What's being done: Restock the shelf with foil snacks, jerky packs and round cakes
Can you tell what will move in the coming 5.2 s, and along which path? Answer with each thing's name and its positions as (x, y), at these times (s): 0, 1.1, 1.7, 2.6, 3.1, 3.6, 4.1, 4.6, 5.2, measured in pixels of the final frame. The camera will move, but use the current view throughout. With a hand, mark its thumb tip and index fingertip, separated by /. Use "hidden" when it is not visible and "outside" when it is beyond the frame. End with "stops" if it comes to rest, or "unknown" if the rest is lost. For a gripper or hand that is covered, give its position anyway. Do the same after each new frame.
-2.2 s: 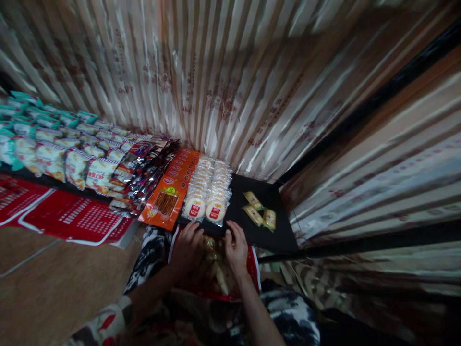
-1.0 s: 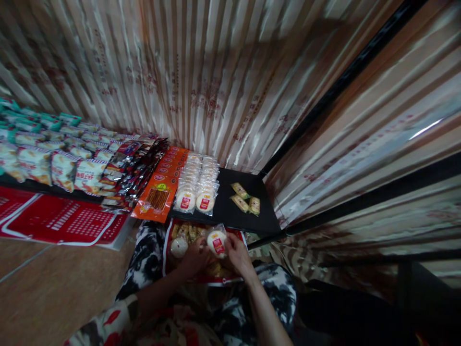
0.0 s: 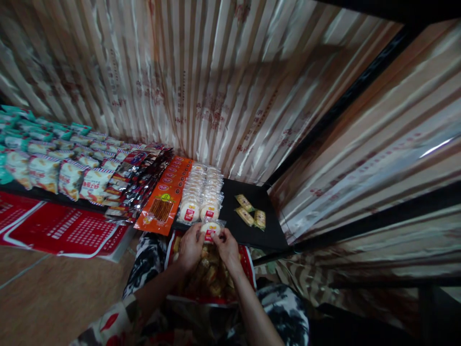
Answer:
wrapped round cake with red label: (210, 233) (211, 218) stops
wrapped round cake with red label: hidden hidden hidden hidden hidden (187, 250) (193, 253) (194, 249) (189, 228)
left hand: (202, 233)/(204, 226) (201, 227)/(194, 210) (200, 224)/(195, 208) (181, 268)/(183, 254) (183, 272)/(187, 257) unknown
right hand: (214, 234)/(215, 233) (214, 225)/(221, 215) (213, 222)/(220, 213) (190, 267)/(188, 254) (193, 260)/(189, 253) (195, 253)/(194, 245) (200, 255)/(199, 252) (198, 252)/(199, 242) (195, 230)/(192, 218)

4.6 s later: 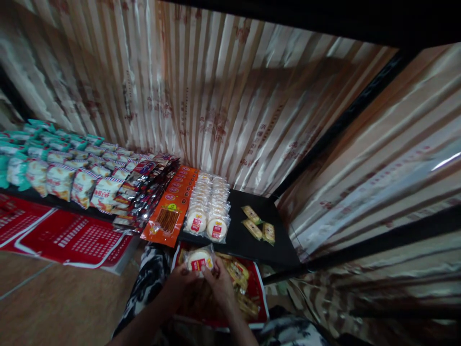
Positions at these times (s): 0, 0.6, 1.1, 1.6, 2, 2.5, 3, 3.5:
wrapped round cake with red label: (200, 262) (196, 241) (196, 231) (195, 228) stops
left hand: (202, 272)/(201, 268) (187, 257)/(192, 246) (191, 248)/(193, 234) (193, 244)/(194, 231) (192, 240)/(193, 230) (191, 238)/(193, 231) (192, 239)/(195, 233) (194, 235)/(197, 232)
right hand: (204, 266)/(206, 255) (201, 242)/(199, 230) (198, 229)/(195, 220) (203, 231)/(200, 216) (202, 235)/(194, 225) (201, 236)/(196, 226) (215, 244)/(213, 237) (217, 234)/(214, 232)

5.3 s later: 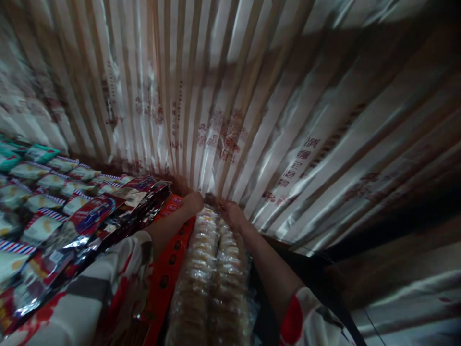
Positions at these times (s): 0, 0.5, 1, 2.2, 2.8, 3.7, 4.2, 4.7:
left hand: (205, 202)/(203, 202) (201, 205)/(202, 205) (200, 205)/(199, 206) (196, 215)/(200, 217) (195, 217)/(193, 217) (193, 223)/(193, 222) (190, 229)/(193, 221) (190, 241)/(191, 243)
right hand: (220, 208)/(213, 204) (219, 207)/(216, 208) (217, 215)/(214, 215) (220, 219)/(215, 219) (217, 227)/(212, 229) (214, 236)/(210, 239) (212, 243)/(210, 245) (212, 243)/(208, 246)

